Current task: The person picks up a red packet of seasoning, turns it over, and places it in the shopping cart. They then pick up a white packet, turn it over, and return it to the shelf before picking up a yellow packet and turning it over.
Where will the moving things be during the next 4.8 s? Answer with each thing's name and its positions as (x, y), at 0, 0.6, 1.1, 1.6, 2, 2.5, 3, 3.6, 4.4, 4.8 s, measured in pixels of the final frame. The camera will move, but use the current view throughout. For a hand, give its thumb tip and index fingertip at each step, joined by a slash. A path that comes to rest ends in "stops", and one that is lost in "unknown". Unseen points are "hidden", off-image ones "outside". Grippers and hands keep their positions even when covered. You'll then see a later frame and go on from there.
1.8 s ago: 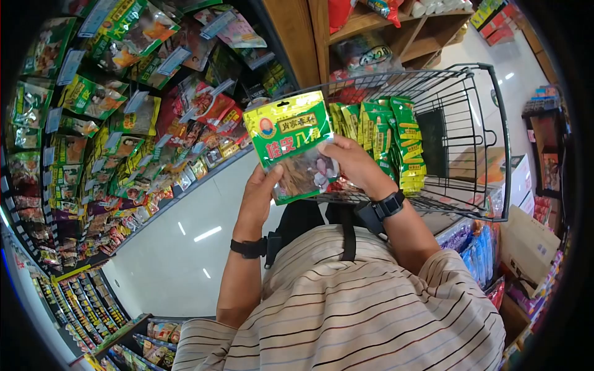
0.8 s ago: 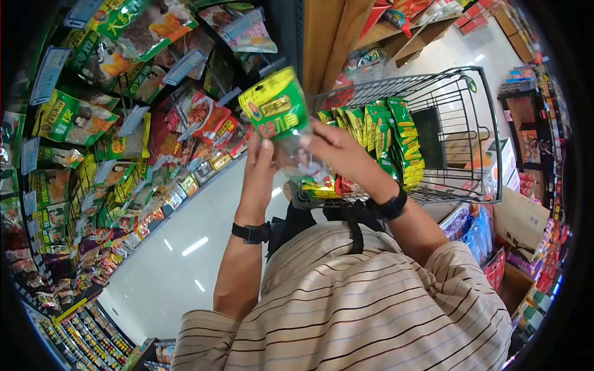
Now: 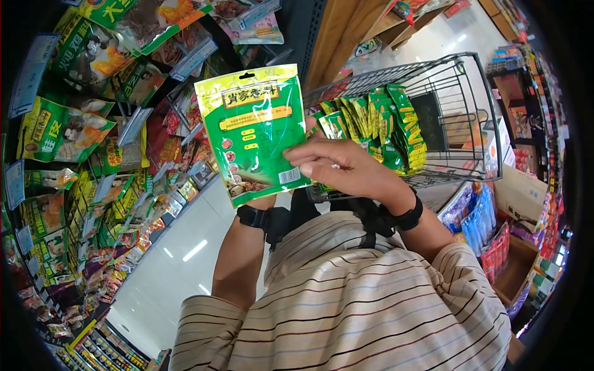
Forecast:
green and yellow cinnamon and star anise packet: (254, 134) (258, 144) (271, 147) (248, 139) (238, 117) (236, 103) (226, 92) (222, 68) stops
left hand: (249, 127)/(286, 109) (256, 138)/(279, 130) (249, 140)/(250, 139) (233, 138)/(235, 137) (226, 119)/(226, 115) (223, 107)/(224, 106) (212, 97)/(217, 98) (230, 127)/(232, 127) (319, 152)/(314, 152) (329, 159)/(325, 159)
right hand: (306, 170)/(293, 162) (294, 147)/(283, 142) (276, 136)/(272, 132) (261, 114)/(261, 116) (254, 95)/(255, 95) (248, 79)/(251, 80) (243, 77)/(246, 76) (336, 113)/(331, 116) (399, 125)/(399, 125) (402, 126)/(402, 120)

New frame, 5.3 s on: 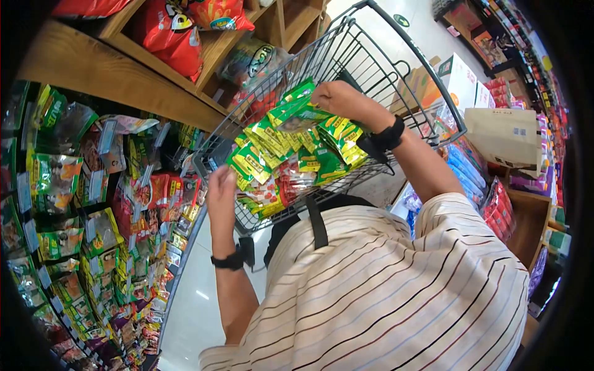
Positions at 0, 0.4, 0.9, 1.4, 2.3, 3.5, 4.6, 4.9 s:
green and yellow stew seasoning packet: (299, 108) (273, 171) (233, 183) (232, 186) (220, 182) (226, 172) (163, 220) (151, 221)
left hand: (232, 175)/(227, 167) (258, 174)/(256, 162) (224, 189)/(228, 177) (227, 189)/(232, 177) (233, 194)/(226, 178) (240, 197)/(234, 181) (188, 229)/(191, 215) (174, 227)/(178, 216)
right hand: (318, 101)/(317, 102) (276, 132)/(262, 132) (267, 123)/(260, 115) (258, 172)/(254, 171) (257, 169)/(263, 177) (265, 163)/(264, 170) (204, 205)/(210, 205) (192, 208)/(197, 210)

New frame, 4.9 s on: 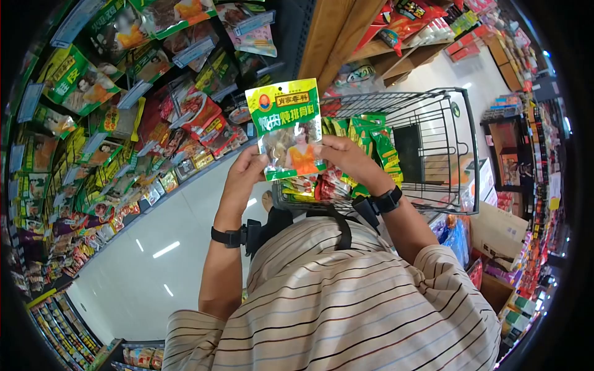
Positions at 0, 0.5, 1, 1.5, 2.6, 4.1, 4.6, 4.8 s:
green and yellow stew seasoning packet: (287, 130) (294, 120) (304, 117) (311, 120) (292, 118) (237, 134) (255, 127) (266, 124)
left hand: (265, 156)/(269, 148) (263, 144)/(262, 132) (284, 143)/(273, 123) (307, 149)/(292, 124) (294, 133)/(292, 124) (254, 123)/(279, 118) (247, 125)/(262, 125) (242, 119)/(255, 119)
right hand: (316, 149)/(311, 154) (318, 143)/(316, 150) (327, 141)/(324, 147) (334, 142)/(337, 148) (316, 132)/(314, 120) (265, 154)/(262, 148) (263, 133)/(263, 120) (274, 114)/(271, 116)

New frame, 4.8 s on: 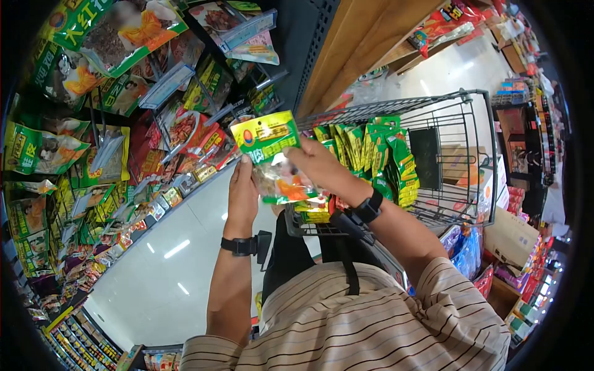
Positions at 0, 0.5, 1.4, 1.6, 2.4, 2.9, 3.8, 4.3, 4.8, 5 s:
green and yellow stew seasoning packet: (275, 159) (244, 133) (260, 102) (263, 95) (251, 82) (277, 96) stops
green and yellow stew seasoning packet: hidden hidden hidden hidden hidden (420, 143) (410, 152) (418, 147) (424, 171) (409, 190)
left hand: (245, 156)/(260, 151) (233, 136)/(232, 129) (250, 106)/(252, 104) (252, 99)/(254, 96) (245, 97)/(243, 89) (261, 125)/(256, 124) (340, 172)/(330, 167) (357, 176)/(346, 172) (403, 177)/(409, 151) (364, 178)/(361, 167)
right hand: (284, 152)/(281, 150) (278, 105)/(275, 101) (279, 92)/(272, 89) (281, 90)/(274, 85) (289, 103)/(280, 99) (358, 137)/(349, 137) (396, 174)/(392, 163) (407, 162)/(407, 156) (430, 179)/(422, 168) (412, 192)/(405, 176)

